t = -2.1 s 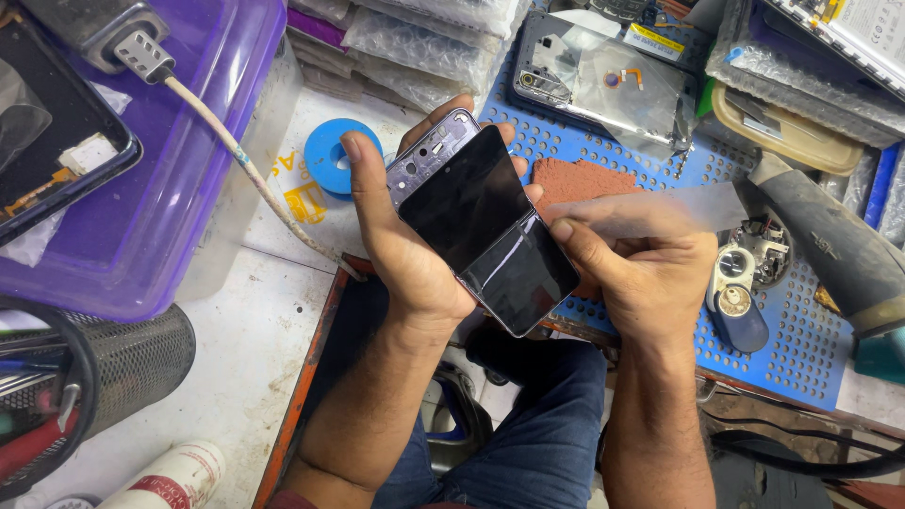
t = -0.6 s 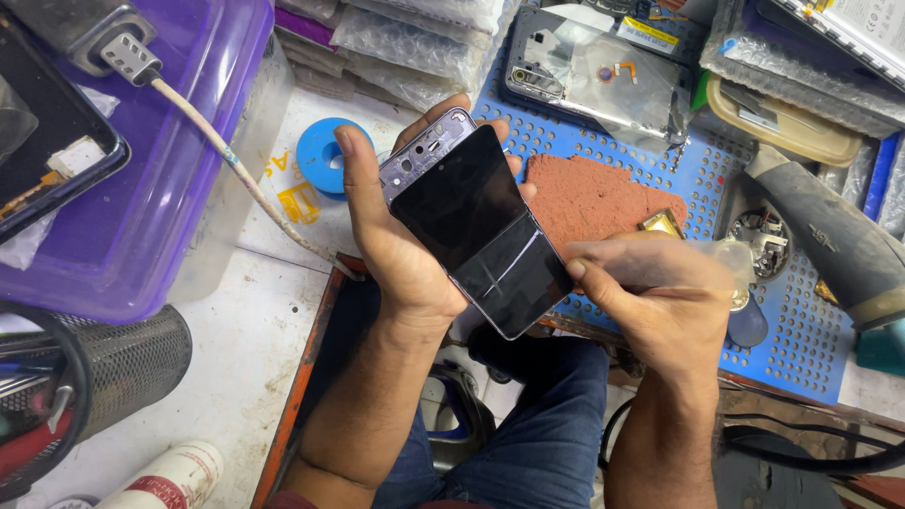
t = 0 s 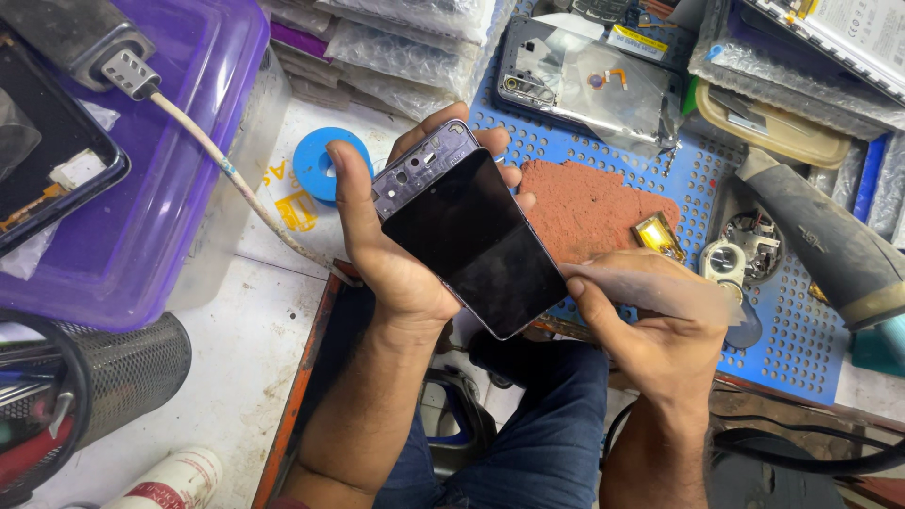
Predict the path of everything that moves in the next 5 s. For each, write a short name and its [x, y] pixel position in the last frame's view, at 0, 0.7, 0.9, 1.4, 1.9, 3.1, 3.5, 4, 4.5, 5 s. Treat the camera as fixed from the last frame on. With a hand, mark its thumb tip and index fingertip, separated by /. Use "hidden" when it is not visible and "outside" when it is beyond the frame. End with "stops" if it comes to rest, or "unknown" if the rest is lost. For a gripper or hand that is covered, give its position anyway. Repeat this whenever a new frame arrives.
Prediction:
purple foldable phone with peeling black screen: [467, 229] [467, 245] [468, 249] [463, 250] [464, 243] [461, 236] [470, 236] [481, 229] stops
thin translucent plastic sheet: [653, 291] [632, 331] [641, 347] [625, 343] [631, 310] [675, 324] [592, 409] [585, 392] [625, 348] [618, 343]
left hand: [322, 154]/[450, 123] [308, 187]/[440, 152] [303, 194]/[446, 162] [306, 202]/[449, 172] [308, 187]/[442, 144] [300, 244]/[362, 132] [307, 263]/[371, 147] [310, 282]/[382, 141] [309, 280]/[391, 155] [306, 273]/[393, 156]
right hand: [578, 283]/[586, 266] [578, 294]/[601, 283] [580, 297]/[604, 284] [574, 294]/[594, 276] [574, 279]/[593, 267] [585, 303]/[606, 292] [546, 358]/[571, 332] [553, 348]/[578, 327] [556, 310]/[582, 293] [554, 313]/[577, 295]

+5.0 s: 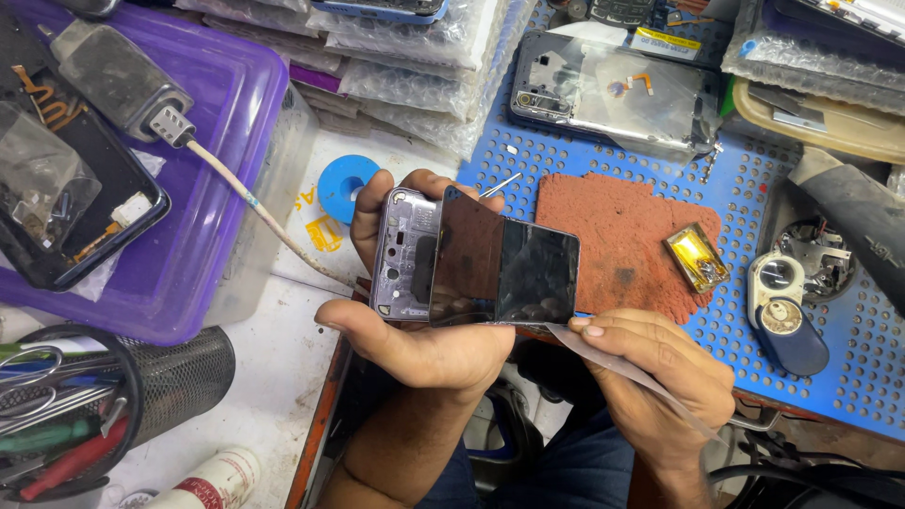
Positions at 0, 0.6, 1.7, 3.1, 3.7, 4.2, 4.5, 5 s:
thin translucent plastic sheet: [639, 376] [638, 375] [638, 385] [590, 404] [574, 411] [577, 411] [587, 403] [595, 402]
left hand: [312, 313]/[395, 197] [312, 311]/[396, 195] [323, 325]/[403, 198] [329, 352]/[406, 210] [328, 351]/[408, 210] [328, 345]/[409, 208] stops
right hand: [571, 342]/[593, 324] [572, 341]/[592, 322] [554, 337]/[581, 323] [557, 362]/[571, 340] [545, 366]/[560, 343] [545, 369]/[559, 343] [556, 366]/[569, 339] [559, 363]/[573, 336]

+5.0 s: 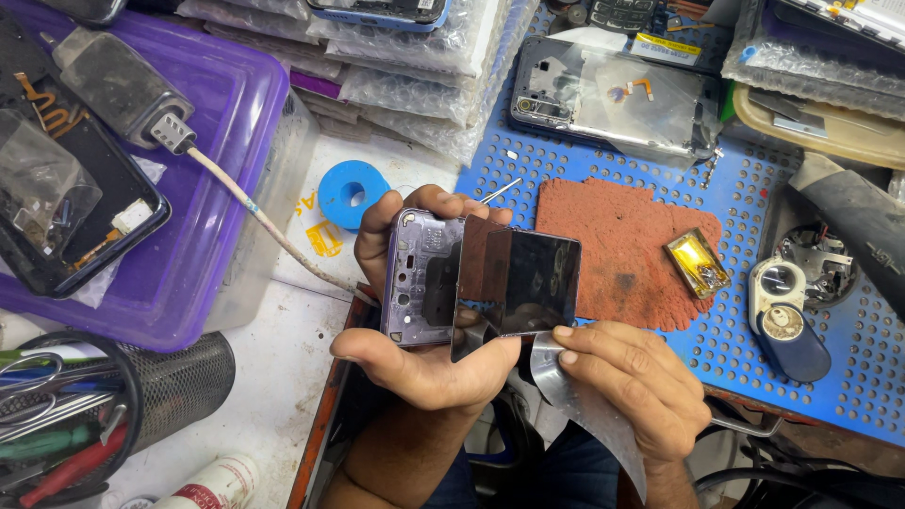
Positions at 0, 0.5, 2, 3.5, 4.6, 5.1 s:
thin translucent plastic sheet: [594, 409] [597, 408] [592, 411] [573, 417] [582, 405] [586, 405]
left hand: [324, 349]/[403, 210] [325, 349]/[403, 213] [328, 357]/[404, 218] [322, 354]/[399, 218] [326, 357]/[411, 221] [325, 359]/[407, 229]

